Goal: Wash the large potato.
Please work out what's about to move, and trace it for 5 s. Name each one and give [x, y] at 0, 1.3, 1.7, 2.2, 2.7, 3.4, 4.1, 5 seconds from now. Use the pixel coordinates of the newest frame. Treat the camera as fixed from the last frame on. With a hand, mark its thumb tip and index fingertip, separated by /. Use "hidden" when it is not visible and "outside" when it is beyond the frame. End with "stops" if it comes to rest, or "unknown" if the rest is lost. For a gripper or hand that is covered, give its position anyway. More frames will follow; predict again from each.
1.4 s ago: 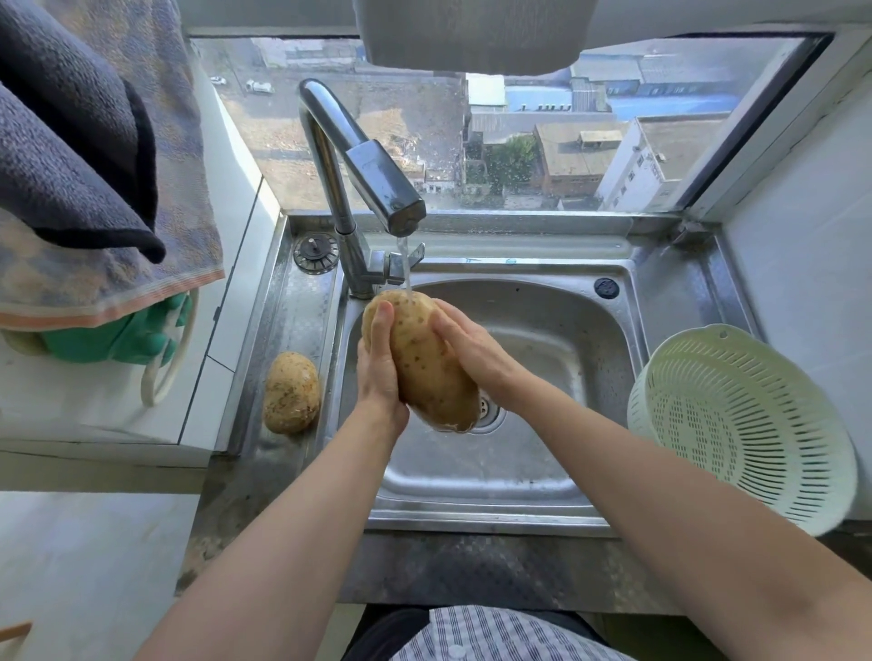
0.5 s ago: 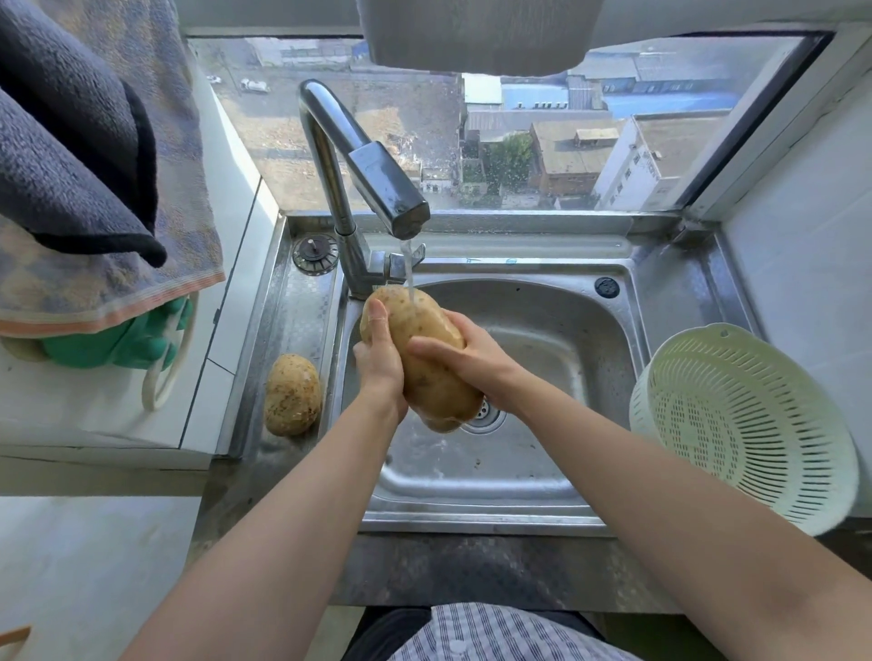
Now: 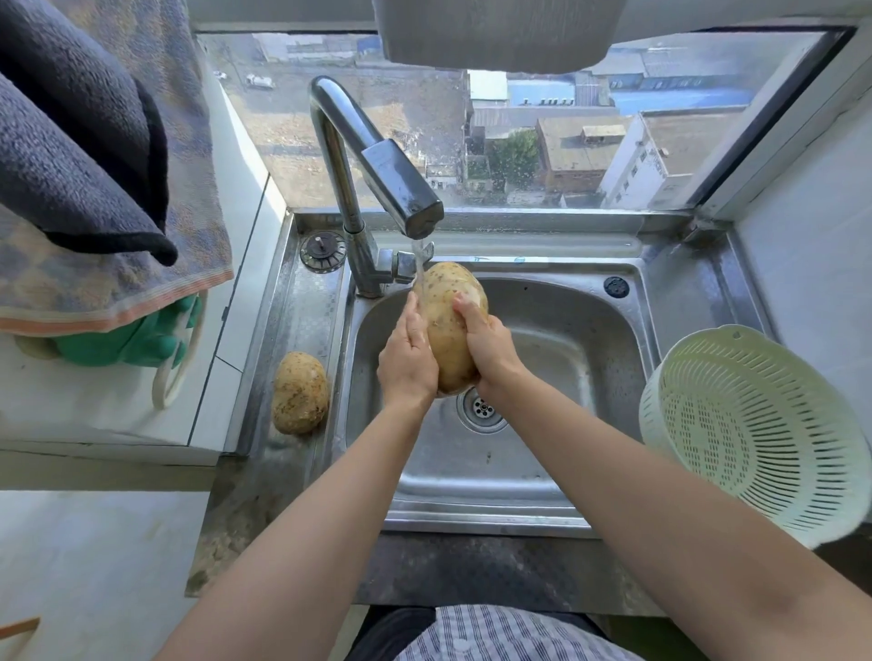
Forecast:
large potato: [450, 327] [459, 340] [458, 338] [453, 344] [470, 338] [465, 340] [435, 348] [460, 340]
left hand: [410, 308]/[411, 291] [426, 297]/[462, 340] [437, 326]/[463, 316] [423, 330]/[449, 327] [448, 335]/[470, 323] [422, 309]/[431, 326] [424, 310]/[437, 335] [435, 315]/[418, 315]
right hand: [456, 297]/[460, 316] [478, 300]/[437, 338] [487, 303]/[444, 339] [480, 303]/[452, 347] [495, 294]/[469, 337] [474, 286]/[496, 336] [428, 284]/[479, 300] [494, 310]/[484, 346]

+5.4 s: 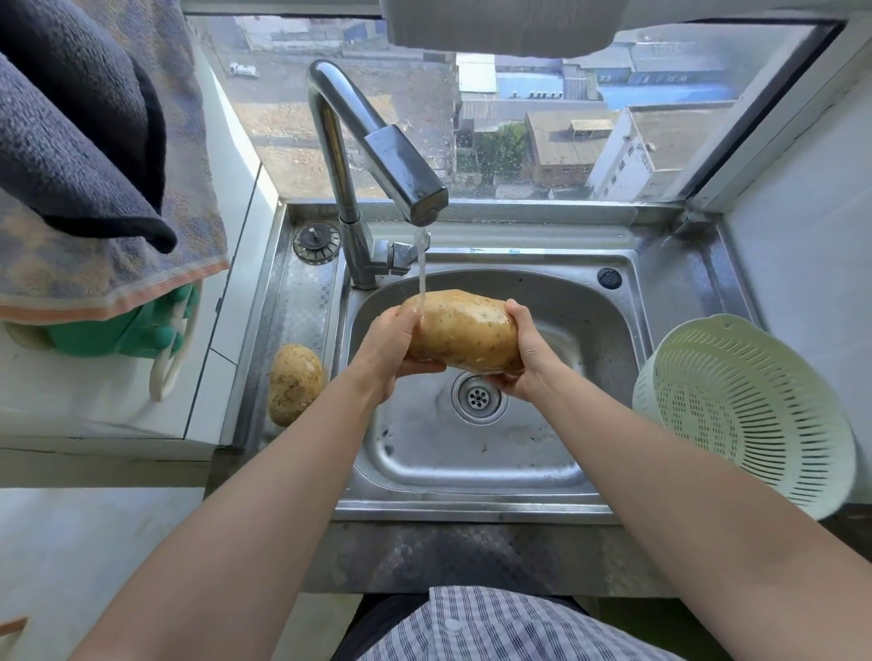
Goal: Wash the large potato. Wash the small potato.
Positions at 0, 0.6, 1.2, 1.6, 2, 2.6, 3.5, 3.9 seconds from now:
large potato: [463, 331] [463, 328] [399, 364] [415, 355] [431, 371] [408, 474] [292, 502] [289, 502]
left hand: [421, 317]/[431, 316] [395, 317]/[412, 329] [368, 309]/[404, 317] [362, 297]/[417, 319] [385, 313]/[415, 351] [417, 455]/[387, 449] [279, 495]/[249, 498] [279, 477]/[238, 497]
right hand: [498, 295]/[497, 336] [495, 294]/[523, 315] [374, 304]/[399, 290] [410, 268]/[402, 290] [432, 314]/[425, 348] [414, 410]/[421, 447] [262, 480]/[309, 449] [272, 456]/[312, 447]

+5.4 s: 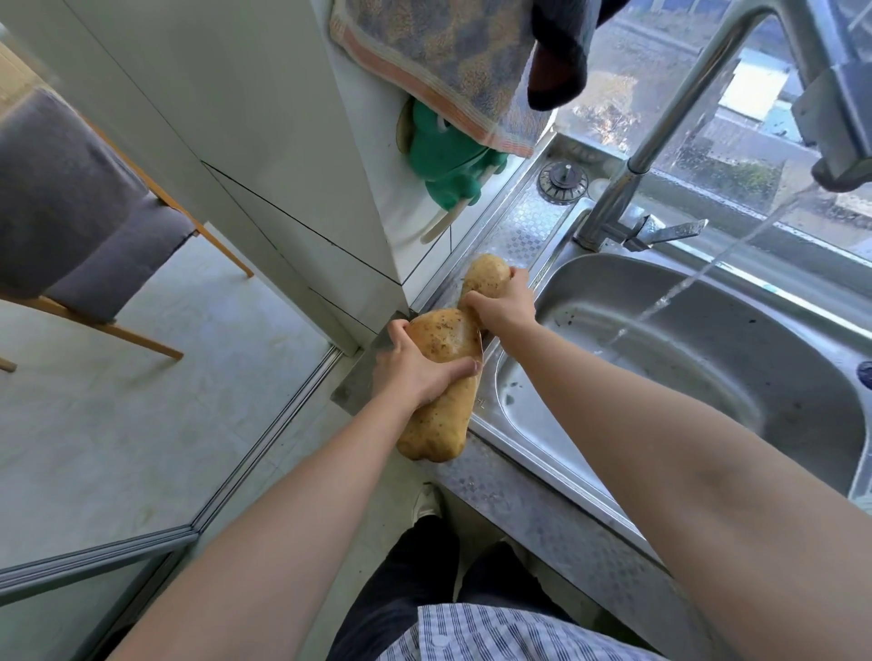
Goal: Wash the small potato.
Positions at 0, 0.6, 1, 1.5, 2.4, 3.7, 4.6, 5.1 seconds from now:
large potato: [440, 383] [489, 377] [477, 350] [496, 295] [490, 282] [498, 290] stops
small potato: [485, 282] [575, 350] [557, 378] [556, 322] [619, 338] [626, 310] [647, 317] [649, 317]
left hand: [478, 361]/[407, 326] [531, 352]/[463, 314] [523, 336]/[459, 297] [545, 286]/[481, 246] [543, 263]/[506, 227] [621, 263]/[612, 277] [641, 270]/[633, 285] [655, 276]/[631, 295]
right hand: [461, 294]/[503, 274] [573, 342]/[567, 336] [560, 347]/[540, 352] [562, 293]/[543, 299] [657, 309]/[614, 316] [635, 283]/[616, 303] [703, 286]/[653, 320] [712, 294]/[652, 319]

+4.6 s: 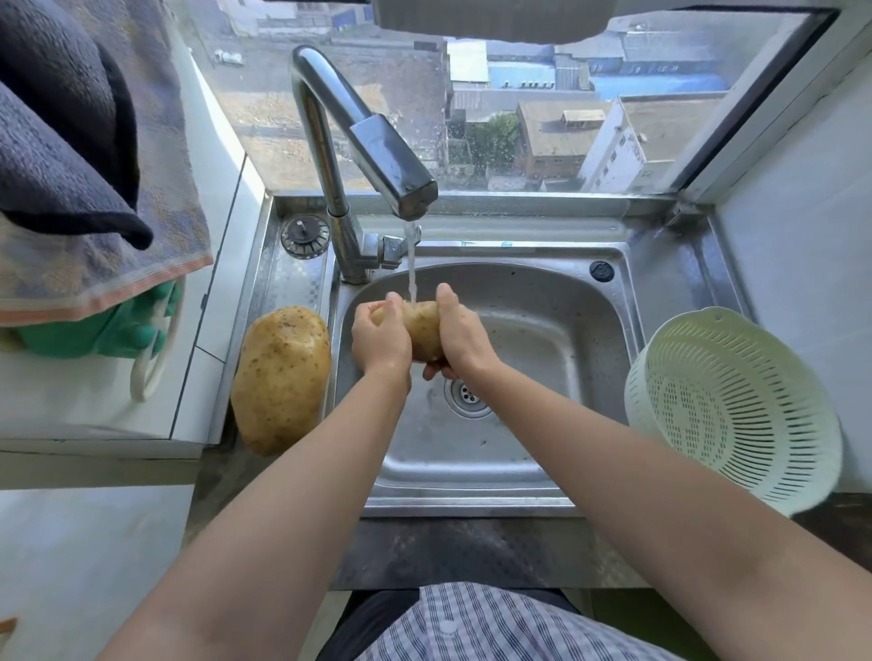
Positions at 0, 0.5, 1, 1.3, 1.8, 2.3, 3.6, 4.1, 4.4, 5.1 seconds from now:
small potato: [418, 330] [420, 329] [425, 327] [410, 337] [406, 333] [407, 337] [399, 329] [427, 318] [410, 326] [407, 337]
left hand: [391, 294]/[396, 306] [402, 296]/[401, 315] [427, 308]/[423, 320] [380, 328]/[401, 339] [370, 320]/[391, 322] [368, 323]/[389, 326] [403, 305]/[394, 324] [426, 301]/[408, 309] [360, 301]/[378, 314] [390, 312]/[390, 336]
right hand: [439, 285]/[428, 326] [452, 285]/[428, 325] [453, 279]/[436, 304] [402, 313]/[404, 309] [408, 316]/[408, 298] [413, 327]/[410, 306] [405, 302]/[409, 304] [468, 297]/[445, 319] [430, 303]/[421, 318] [434, 303]/[416, 306]

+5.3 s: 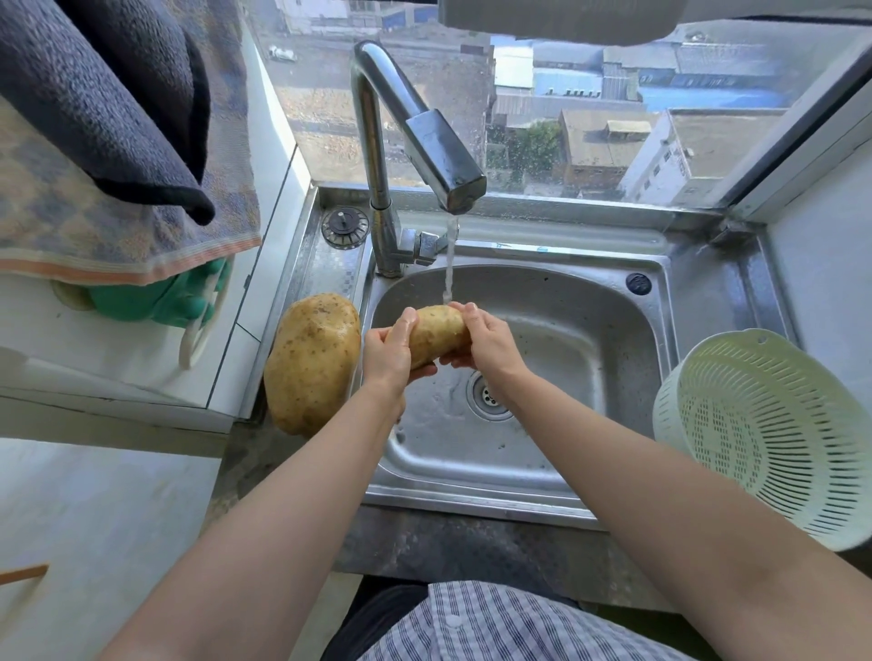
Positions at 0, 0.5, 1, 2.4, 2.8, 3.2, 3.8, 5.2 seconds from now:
small potato: [433, 335] [428, 340] [488, 332] [481, 332] [500, 332] [449, 326] [438, 320] [423, 334]
left hand: [410, 307]/[408, 330] [399, 321]/[425, 346] [481, 310]/[469, 316] [431, 326]/[441, 326] [429, 286]/[455, 290] [428, 306]/[426, 313] [407, 300]/[430, 341] [410, 300]/[431, 330]
right hand: [469, 305]/[445, 313] [444, 300]/[432, 299] [522, 294]/[504, 307] [517, 287]/[493, 309] [539, 289]/[514, 310] [483, 276]/[464, 298] [434, 279]/[440, 286] [450, 309]/[449, 284]

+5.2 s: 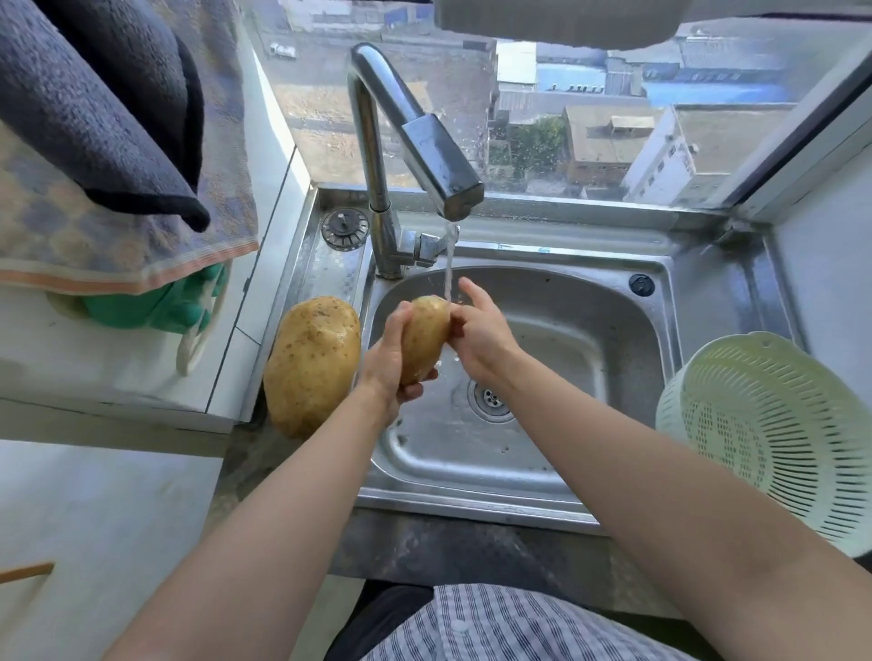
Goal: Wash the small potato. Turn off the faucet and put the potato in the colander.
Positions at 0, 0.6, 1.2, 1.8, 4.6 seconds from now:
small potato: [422, 338] [439, 341] [442, 333] [408, 343] [250, 361]
left hand: [409, 304]/[430, 333] [412, 329]/[446, 348] [454, 304]/[443, 333] [416, 325]/[382, 334] unknown
right hand: [449, 312]/[448, 286] [434, 287]/[433, 303] [459, 283]/[443, 296] [447, 313]/[435, 326] unknown

